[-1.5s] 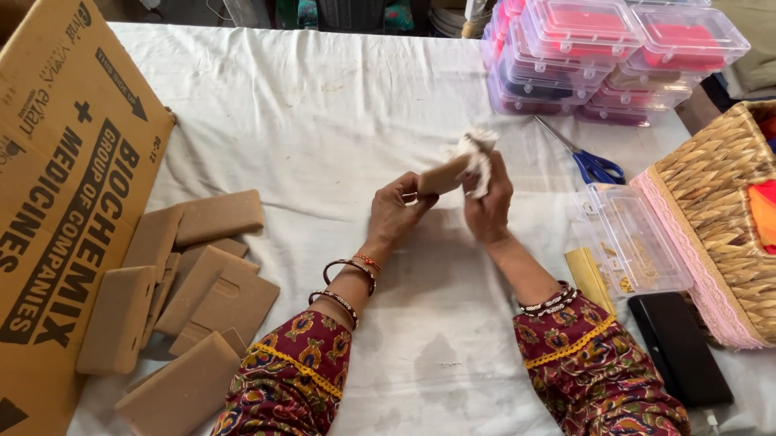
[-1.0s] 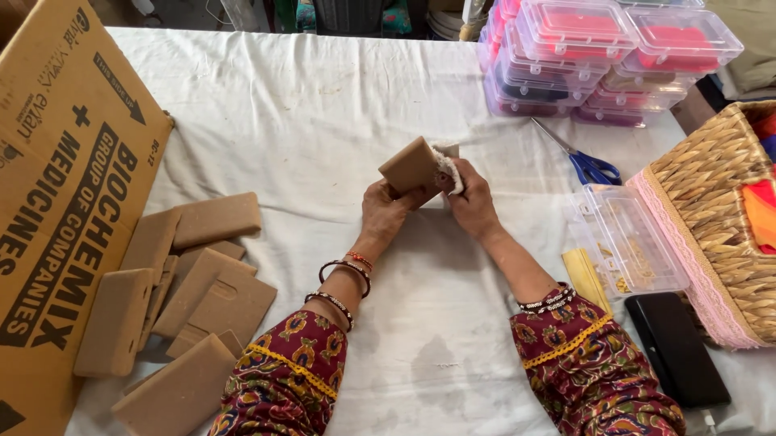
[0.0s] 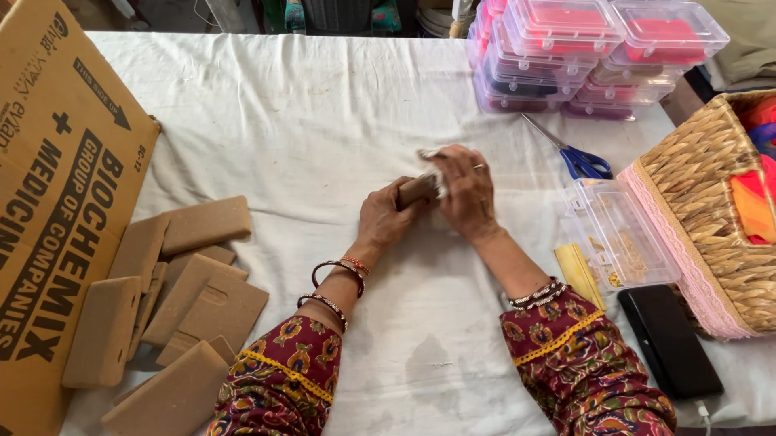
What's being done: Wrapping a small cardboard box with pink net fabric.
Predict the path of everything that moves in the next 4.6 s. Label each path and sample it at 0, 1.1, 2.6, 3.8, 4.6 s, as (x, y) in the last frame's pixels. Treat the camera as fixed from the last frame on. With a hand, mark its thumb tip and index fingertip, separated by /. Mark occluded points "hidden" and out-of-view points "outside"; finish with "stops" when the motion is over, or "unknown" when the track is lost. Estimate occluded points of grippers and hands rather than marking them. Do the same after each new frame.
brown cardboard box half: (417, 189) (408, 195) (411, 184) (427, 172) (406, 168)
small white cloth rag: (433, 172) (417, 183) (438, 164) (395, 190) (447, 183)
left hand: (425, 202)/(421, 182) (424, 206)/(414, 196) (398, 175)/(403, 170) (406, 190)/(405, 176) (397, 186)/(379, 152)
right hand: (447, 172)/(430, 153) (429, 189)/(416, 165) (455, 177)/(444, 150) (422, 192)/(407, 172) (444, 160)/(436, 162)

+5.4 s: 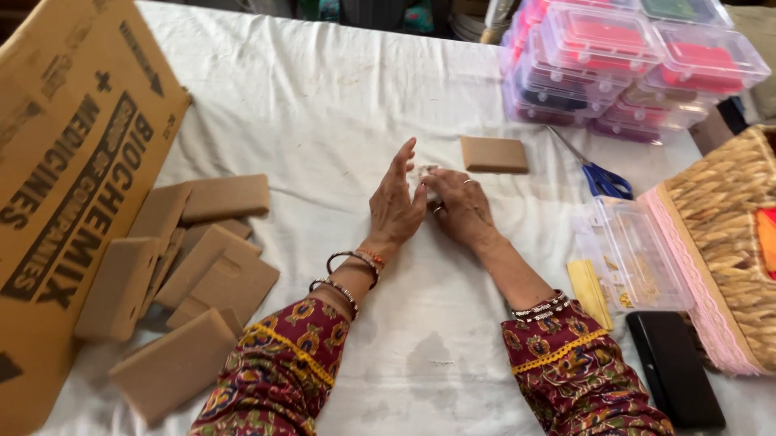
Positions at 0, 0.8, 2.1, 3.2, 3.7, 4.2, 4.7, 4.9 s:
brown cardboard box half: (224, 197) (207, 204) (403, 163) (431, 181) (439, 191) (427, 189) stops
small white cloth rag: (426, 180) (431, 185) (441, 182) (466, 156) (467, 156) (438, 164) stops
left hand: (422, 184)/(411, 138) (254, 207)/(276, 171) (397, 146)/(375, 151) (424, 187)/(409, 169) (437, 201)/(427, 178) (431, 196)/(421, 174) (430, 201)/(418, 177) (428, 195)/(417, 177)
right hand: (446, 200)/(430, 171) (433, 202)/(429, 181) (452, 197)/(437, 176) (473, 172)/(471, 153) (477, 173)/(471, 153) (448, 180)/(441, 163) (448, 181)/(444, 163) (452, 184)/(448, 160)

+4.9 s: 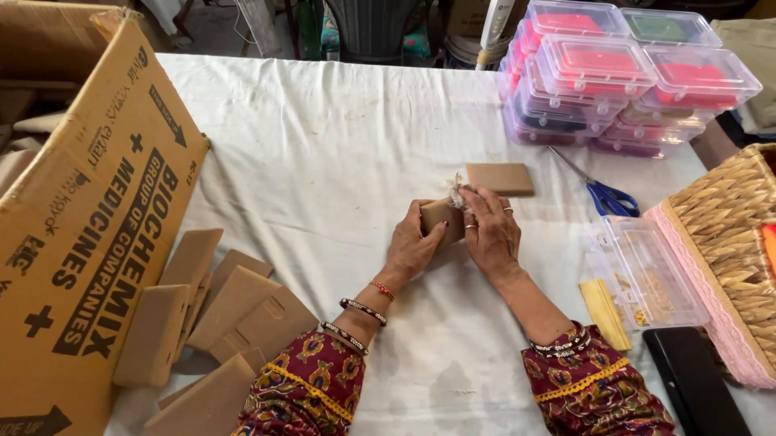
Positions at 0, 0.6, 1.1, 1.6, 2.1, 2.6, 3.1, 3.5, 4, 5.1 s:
brown cardboard box half: (441, 219) (427, 212) (431, 203) (458, 194) (450, 203) (447, 206) (443, 206) (465, 196) (467, 194) (447, 183)
small white cloth rag: (457, 191) (450, 192) (459, 197) (430, 203) (480, 179) (469, 181) (455, 181) (430, 202) (443, 193) (436, 189)
left hand: (445, 223)/(433, 205) (426, 207)/(416, 196) (426, 192)/(414, 188) (449, 219)/(440, 211) (441, 205)/(428, 195) (447, 209)/(430, 195) (450, 218)/(434, 193) (451, 225)/(441, 218) (456, 221)/(444, 204) (426, 190)/(426, 182)
right hand: (468, 211)/(463, 189) (452, 228)/(454, 187) (470, 222)/(460, 189) (451, 218)/(433, 194) (485, 195)/(488, 174) (481, 204)/(473, 182) (472, 206)/(457, 184) (460, 211)/(446, 192) (476, 207)/(457, 187) (468, 207)/(451, 184)

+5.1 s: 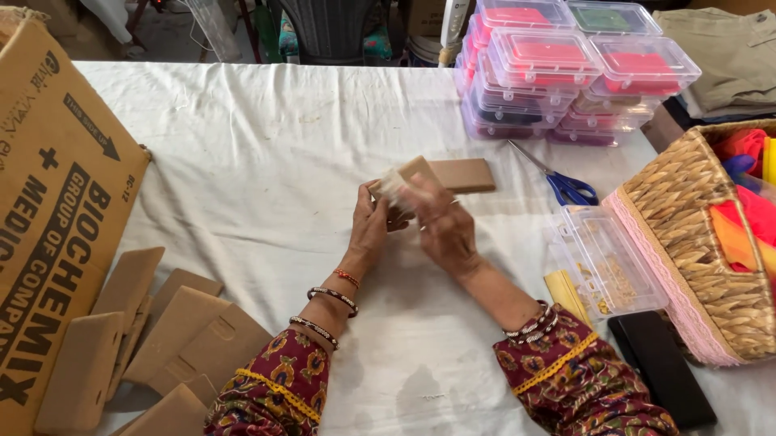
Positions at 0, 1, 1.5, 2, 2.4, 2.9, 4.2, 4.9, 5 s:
brown cardboard box half: (406, 182) (412, 203) (416, 198) (411, 203) (417, 199) (422, 201) (419, 181) (411, 191) (414, 191)
small white cloth rag: (394, 189) (416, 184) (426, 173) (408, 183) (440, 173) (450, 165) (387, 194) (440, 177) (447, 169)
left hand: (386, 191)/(385, 183) (406, 198)/(401, 187) (402, 196)/(400, 187) (404, 199)/(399, 189) (410, 204)/(402, 189) (420, 221)/(408, 191) (392, 196)/(395, 185) (382, 185)/(390, 189) (383, 185)/(391, 188)
right hand: (428, 206)/(408, 183) (443, 196)/(425, 173) (455, 192)/(438, 169) (439, 198)/(421, 180) (458, 193)/(445, 168) (466, 188)/(456, 162) (424, 207)/(404, 190) (456, 190)/(443, 168) (460, 189)/(450, 165)

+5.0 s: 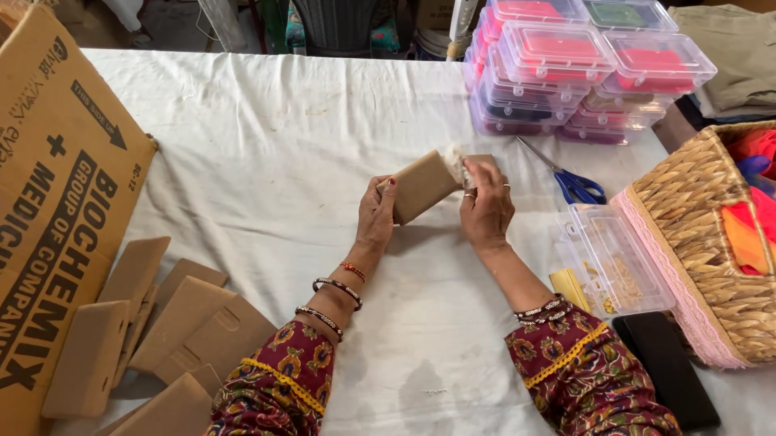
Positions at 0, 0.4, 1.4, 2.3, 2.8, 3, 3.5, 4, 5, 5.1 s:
small white cloth rag: (457, 165) (452, 166) (435, 170) (422, 182) (407, 192) (417, 179) (408, 178) (388, 194) (449, 164) (446, 169)
left hand: (392, 180)/(400, 183) (391, 179)/(399, 183) (414, 191)/(395, 182) (426, 204)/(414, 191) (421, 206)/(409, 204) (424, 202)/(417, 189) (397, 183)/(407, 179) (402, 193)/(412, 193) (409, 188)/(414, 177) (409, 189)/(415, 176)
right hand: (470, 185)/(461, 161) (465, 182)/(456, 164) (447, 186)/(441, 168) (448, 196)/(430, 174) (446, 202)/(423, 183) (442, 191)/(425, 175) (433, 195)/(423, 175) (421, 207)/(400, 192) (442, 183)/(455, 158) (441, 189)/(453, 159)

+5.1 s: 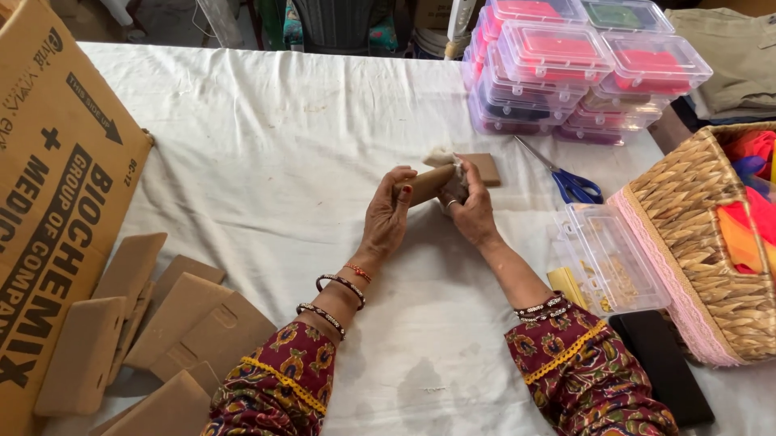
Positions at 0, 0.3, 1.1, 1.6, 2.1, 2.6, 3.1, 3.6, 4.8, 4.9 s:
brown cardboard box half: (480, 168) (480, 168) (480, 168) (480, 168) (480, 168) (480, 168) (457, 168) (464, 170) (433, 188) (432, 189)
brown cardboard box half: (426, 185) (418, 184) (431, 200) (427, 207) (429, 208) (429, 208) (403, 183) (402, 181) (431, 194) (429, 194)
small white cloth rag: (445, 166) (449, 189) (448, 166) (439, 177) (443, 175) (442, 170) (521, 170) stops
left hand: (408, 186)/(414, 173) (395, 178)/(385, 160) (416, 197)/(415, 176) (420, 204)/(418, 181) (420, 205)/(418, 179) (419, 204)/(414, 172) (386, 188)/(376, 164) (387, 187)/(374, 166) (405, 215)/(414, 185) (401, 213)/(411, 184)
right hand: (440, 187)/(452, 156) (449, 188)/(458, 175) (463, 181)/(458, 165) (456, 186)/(442, 167) (458, 185)/(448, 167) (454, 189)/(449, 167) (451, 184)/(465, 158) (486, 164)/(501, 162) (444, 198)/(450, 162) (445, 197)/(448, 163)

